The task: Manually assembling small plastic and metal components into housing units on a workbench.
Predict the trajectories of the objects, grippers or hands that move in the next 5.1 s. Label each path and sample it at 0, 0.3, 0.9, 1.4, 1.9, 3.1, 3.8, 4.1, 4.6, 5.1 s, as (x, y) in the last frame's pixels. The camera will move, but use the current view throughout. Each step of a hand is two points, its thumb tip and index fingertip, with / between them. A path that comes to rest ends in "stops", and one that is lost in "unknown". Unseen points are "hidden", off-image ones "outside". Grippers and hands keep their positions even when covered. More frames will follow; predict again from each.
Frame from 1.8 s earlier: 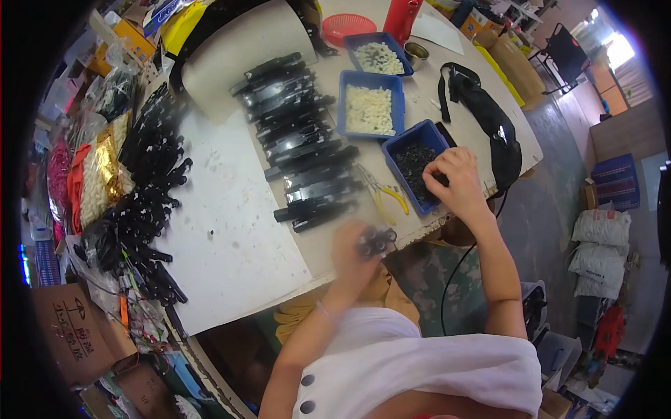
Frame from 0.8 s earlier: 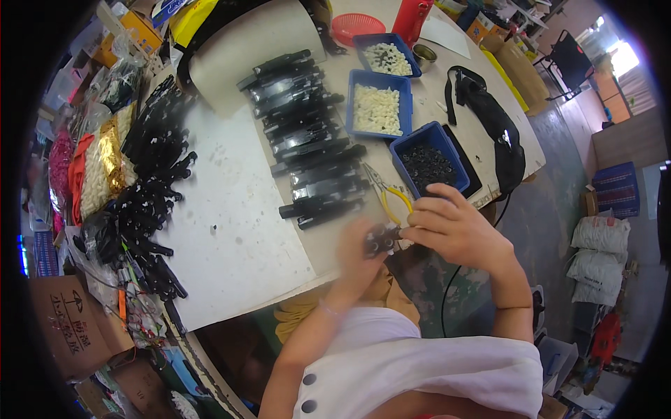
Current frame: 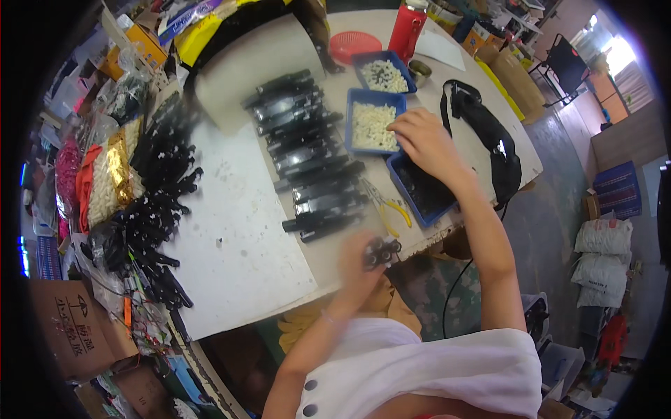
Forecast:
right hand: (401, 138)/(394, 132) (381, 141)/(385, 136) (420, 228)/(416, 224) (400, 258)/(407, 247) (409, 258)/(406, 247) (375, 139)/(376, 135) (383, 127)/(381, 118) (386, 128)/(381, 122) (372, 135)/(375, 134) (383, 128)/(378, 126)

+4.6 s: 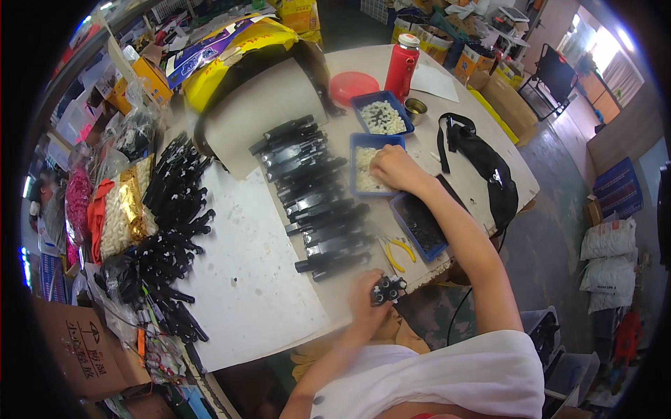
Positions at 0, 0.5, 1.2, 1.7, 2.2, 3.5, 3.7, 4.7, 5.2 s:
left hand: (391, 295)/(379, 275) (390, 297)/(379, 277) (393, 296)/(380, 278) (392, 296)/(378, 277) (392, 295)/(378, 277) (396, 293)/(382, 272) (396, 293)/(382, 272) (399, 294)/(384, 272) (390, 277)/(367, 263)
right hand: (373, 175)/(376, 173) (382, 169)/(377, 166) (377, 173)/(377, 167) (419, 169)/(418, 167) (366, 176)/(372, 172) (395, 281)/(396, 277) (392, 285)/(394, 282) (399, 294)/(400, 283) (335, 378)/(327, 366)

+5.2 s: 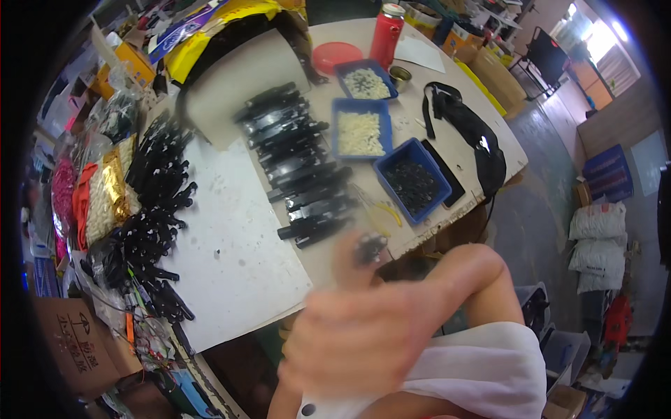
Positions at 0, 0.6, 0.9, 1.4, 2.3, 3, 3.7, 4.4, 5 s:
left hand: (378, 243)/(355, 229) (388, 251)/(366, 231) (386, 250)/(365, 232) (386, 250)/(367, 233) (387, 258)/(367, 234) (390, 254)/(371, 230) (382, 249)/(367, 232) stops
right hand: (321, 342)/(311, 327) (415, 119)/(402, 113) (368, 131)/(365, 126) (364, 119)/(366, 116) (385, 255)/(386, 247) (398, 266)/(398, 257) (361, 138)/(367, 132) (378, 252)/(373, 242) (383, 260)/(377, 255)

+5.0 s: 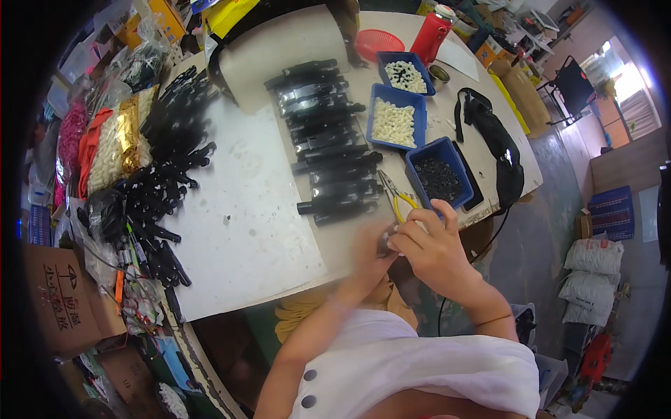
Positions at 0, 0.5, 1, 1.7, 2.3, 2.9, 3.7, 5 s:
bundle of black plastic tubes: (386, 243) (376, 233) hidden hidden hidden hidden hidden hidden
bundle of black plastic tubes: hidden hidden hidden hidden hidden (268, 222) (335, 261) (374, 244)
left hand: (398, 245)/(388, 220) (394, 243)/(375, 213) (362, 148)/(350, 100) (236, 117)/(216, 77) (183, 143)/(171, 116) (283, 224)/(273, 199) (355, 256)/(339, 238) (382, 246)/(371, 222)
right hand: (403, 250)/(398, 244) (390, 247)/(394, 241) (381, 246)/(388, 247) (368, 240)/(373, 239) (317, 249)/(323, 244) (306, 256)/(304, 221) (452, 189)/(456, 186) (397, 227)/(393, 217)

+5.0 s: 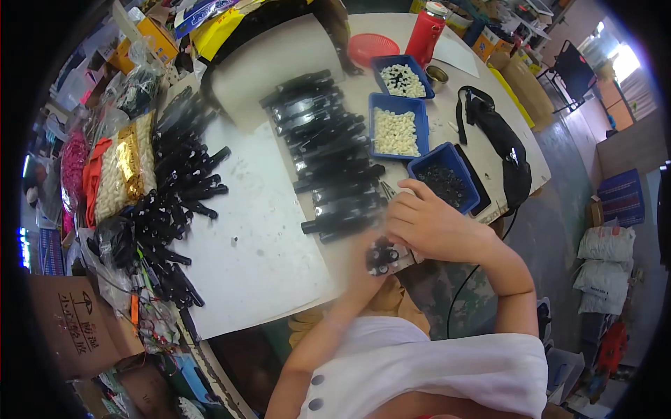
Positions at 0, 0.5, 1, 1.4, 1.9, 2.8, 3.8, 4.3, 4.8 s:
right hand: (401, 242)/(397, 232) (411, 247)/(396, 236) (439, 209)/(432, 203) (460, 191)/(460, 184) (453, 187)/(454, 181) (417, 259)/(403, 253) (447, 196)/(451, 192) (433, 213)/(437, 206) (397, 251)/(393, 245)

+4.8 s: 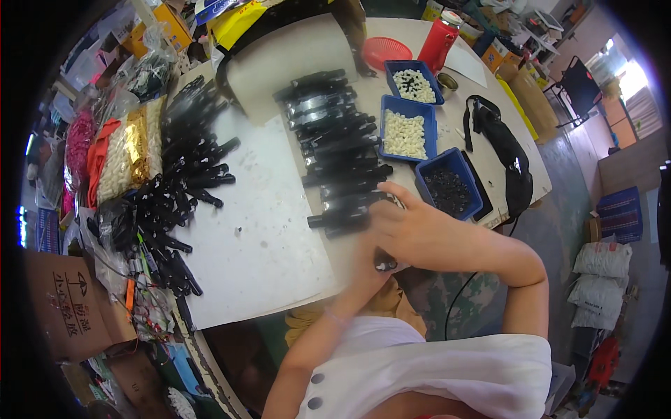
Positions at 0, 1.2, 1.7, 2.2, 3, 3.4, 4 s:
right hand: (401, 248)/(398, 242) (409, 254)/(396, 247) (470, 195)/(466, 188) (451, 201)/(453, 196) (411, 264)/(403, 259) (407, 268)/(402, 262) (423, 230)/(412, 228)

